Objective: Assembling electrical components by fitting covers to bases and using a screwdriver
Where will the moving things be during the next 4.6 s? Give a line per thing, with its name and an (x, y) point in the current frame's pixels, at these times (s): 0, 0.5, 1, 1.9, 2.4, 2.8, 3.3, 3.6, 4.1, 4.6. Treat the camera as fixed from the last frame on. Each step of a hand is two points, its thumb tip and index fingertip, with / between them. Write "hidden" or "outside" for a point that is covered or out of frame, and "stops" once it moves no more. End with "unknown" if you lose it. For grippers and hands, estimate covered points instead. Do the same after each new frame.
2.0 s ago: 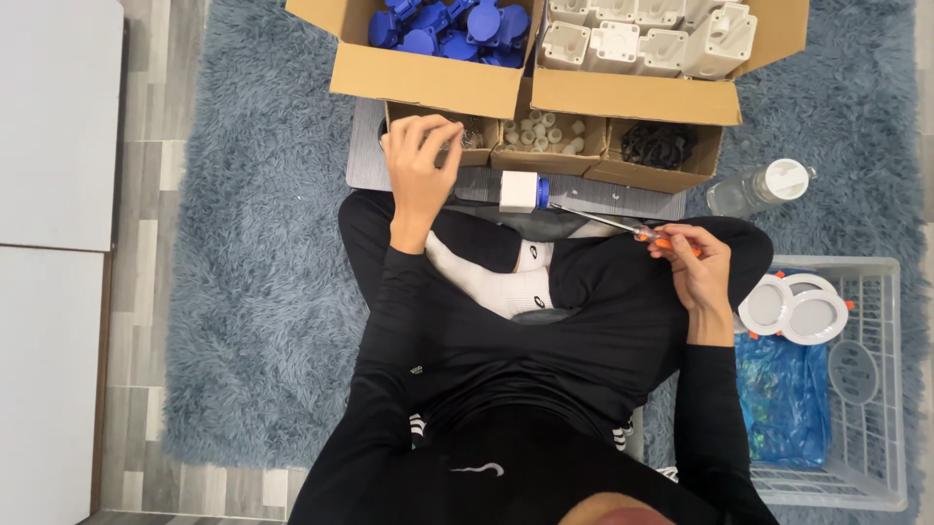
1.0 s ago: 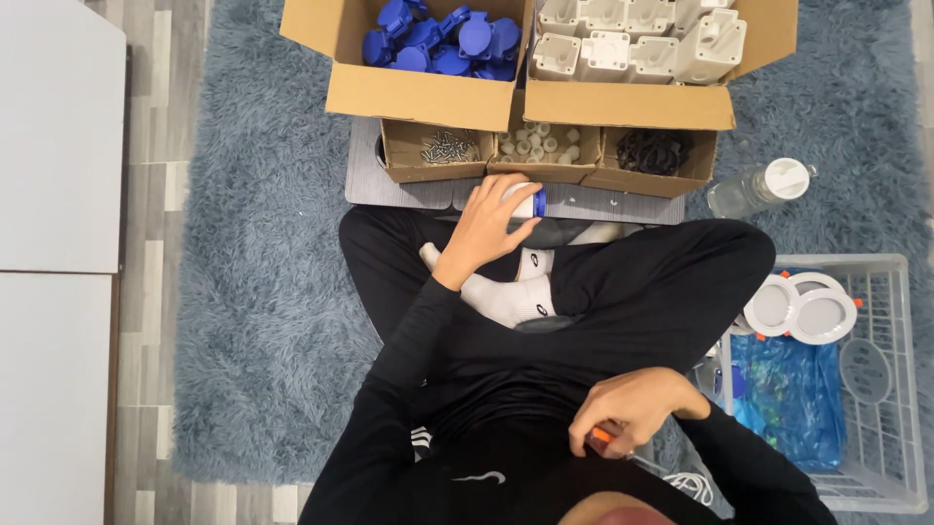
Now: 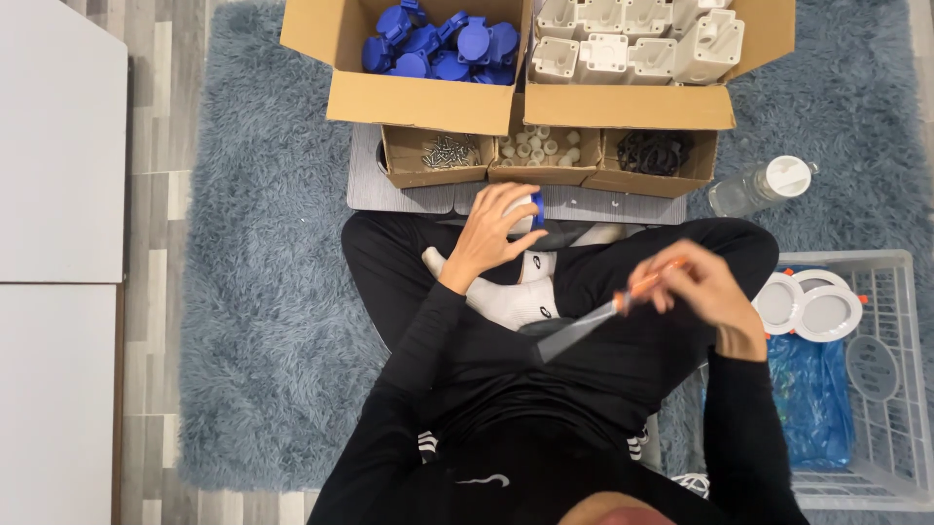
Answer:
orange-handled screwdriver: (620, 303) (638, 236) (639, 238) (631, 237) stops
right hand: (662, 268)/(648, 266) (696, 232)/(687, 229) (697, 233)/(687, 232) (688, 230)/(679, 229) (685, 230)/(675, 230) (682, 229)/(675, 227) (658, 241)/(658, 230) (662, 225)/(643, 228) stops

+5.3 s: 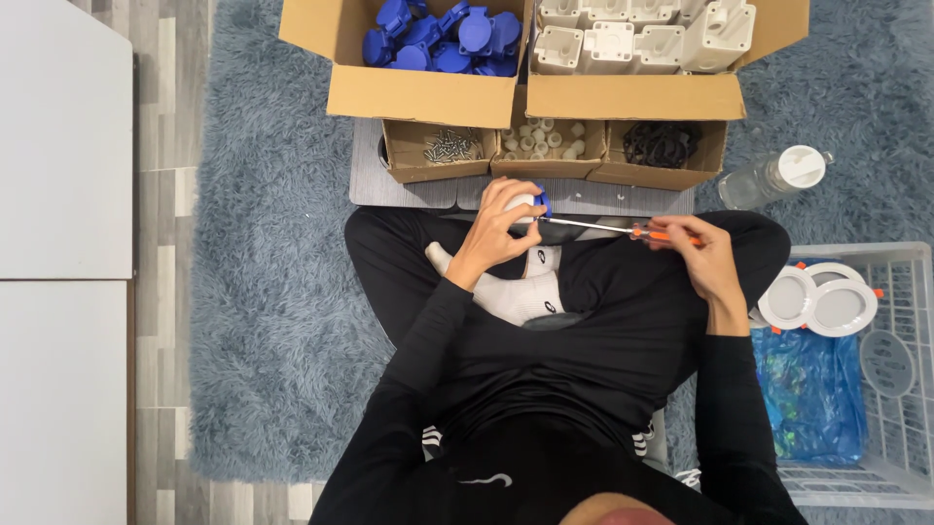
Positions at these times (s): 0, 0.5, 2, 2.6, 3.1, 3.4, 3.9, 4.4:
orange-handled screwdriver: (635, 232) (643, 231) (621, 263) (574, 323) (546, 355) (542, 357) stops
blue socket cover with black insert: (541, 206) (542, 204) (539, 194) (539, 194) (539, 194) (538, 187) (526, 191) (544, 240)
left hand: (536, 223)/(543, 212) (541, 219)/(544, 211) (448, 142)/(448, 143) (465, 158)/(460, 160) (541, 223)/(545, 179) (526, 220)/(544, 201) (533, 216)/(541, 184) (558, 264)/(554, 237)
right hand: (662, 226)/(653, 220) (673, 224)/(669, 221) (652, 263)/(649, 254) (599, 321)/(592, 313) (568, 366)/(553, 359) (554, 361)/(545, 349) (555, 297)/(548, 285) (564, 226)/(559, 215)

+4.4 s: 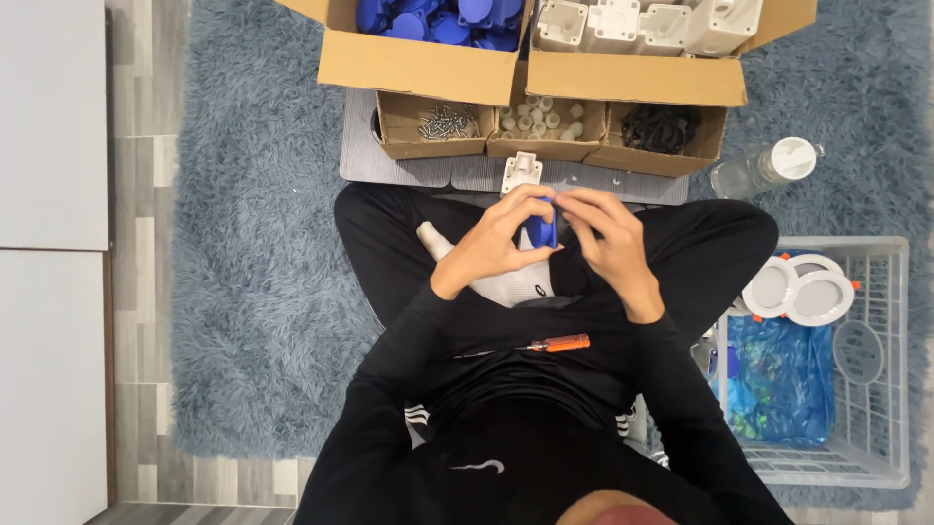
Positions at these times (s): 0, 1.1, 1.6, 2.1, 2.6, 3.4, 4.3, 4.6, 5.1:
orange-handled screwdriver: (530, 346) (530, 346) (532, 354) (539, 351) (569, 327) (566, 318) (562, 312) stops
blue socket cover with black insert: (541, 225) (488, 219) (480, 231) (452, 265) (452, 283) (460, 275) (469, 272) (468, 270) (471, 261)
left hand: (553, 249)/(551, 222) (491, 222)/(482, 204) (462, 226)/(482, 205) (431, 245)/(461, 242) (471, 257)/(474, 263) (491, 254)/(481, 258) (497, 249)/(490, 262) (496, 244)/(488, 260) (497, 236)/(492, 248)
right hand: (562, 211)/(557, 200) (698, 151)/(699, 136) (570, 356)/(568, 342) (568, 364)/(556, 351) (585, 330)/(583, 311) (585, 324)/(583, 307) (571, 317)/(570, 297) stops

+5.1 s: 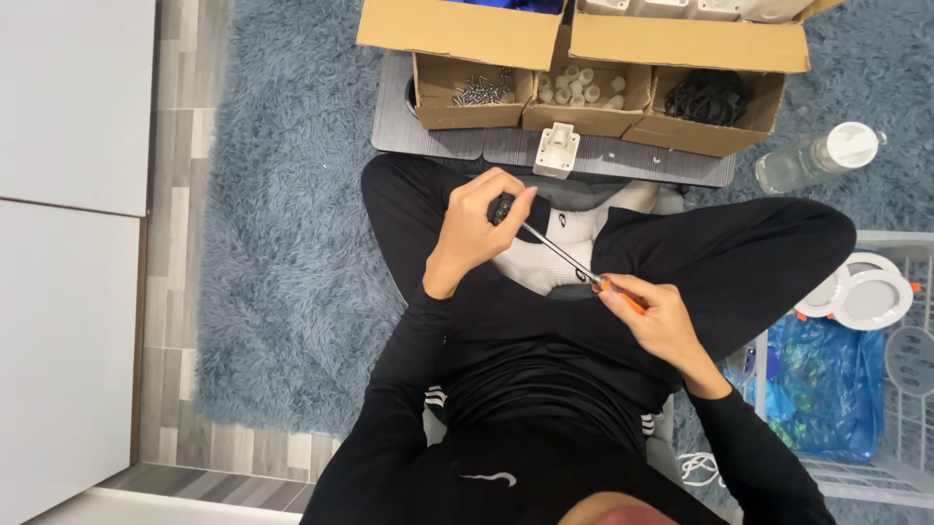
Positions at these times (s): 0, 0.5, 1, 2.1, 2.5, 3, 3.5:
orange-handled screwdriver: (593, 279) (599, 275) (595, 278) (581, 280) (587, 275) (575, 278) (565, 282)
right hand: (604, 292)/(599, 274) (609, 292)/(610, 270) (615, 289)/(596, 283) (592, 292)/(584, 280) (592, 291)/(595, 271) (579, 293)/(580, 274) (574, 298)/(573, 279)

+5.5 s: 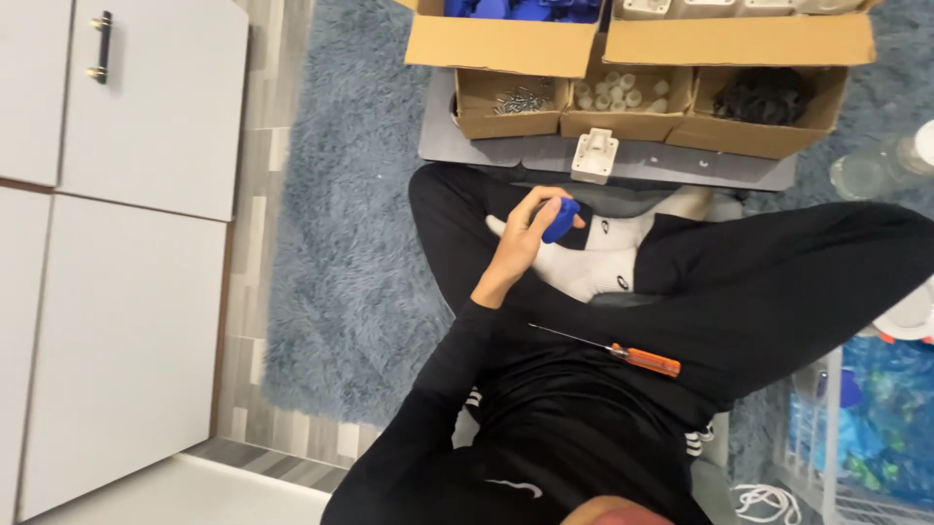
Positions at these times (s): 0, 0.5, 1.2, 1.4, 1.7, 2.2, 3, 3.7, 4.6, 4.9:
blue socket cover with black insert: (559, 220) (558, 215) (595, 228) (597, 233) (590, 245) (592, 252) (602, 230) (606, 231) (607, 222) (601, 224)
left hand: (561, 199)/(574, 194) (545, 189)/(571, 191) (578, 205)/(609, 202) (584, 211)/(614, 204) (569, 206)/(612, 228) (581, 214)/(615, 241) (612, 253)/(612, 205) (606, 256)/(608, 206) (603, 250)/(606, 202) (590, 222)/(605, 194)

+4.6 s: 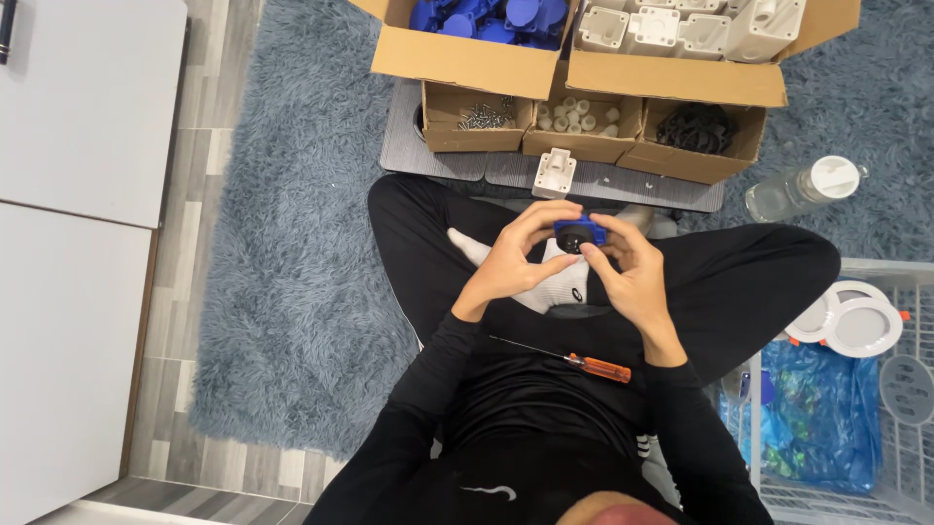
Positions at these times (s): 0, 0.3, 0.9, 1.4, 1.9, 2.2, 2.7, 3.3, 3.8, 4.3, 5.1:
left hand: (578, 259)/(582, 213) (564, 232)/(578, 207) (580, 257)/(578, 201) (575, 244)/(575, 208) (570, 241)/(572, 201) (579, 251)/(578, 208) (565, 230)/(572, 201) (576, 252)/(575, 200) (578, 254)/(580, 209) (570, 238)/(570, 200) (575, 243)/(576, 207)

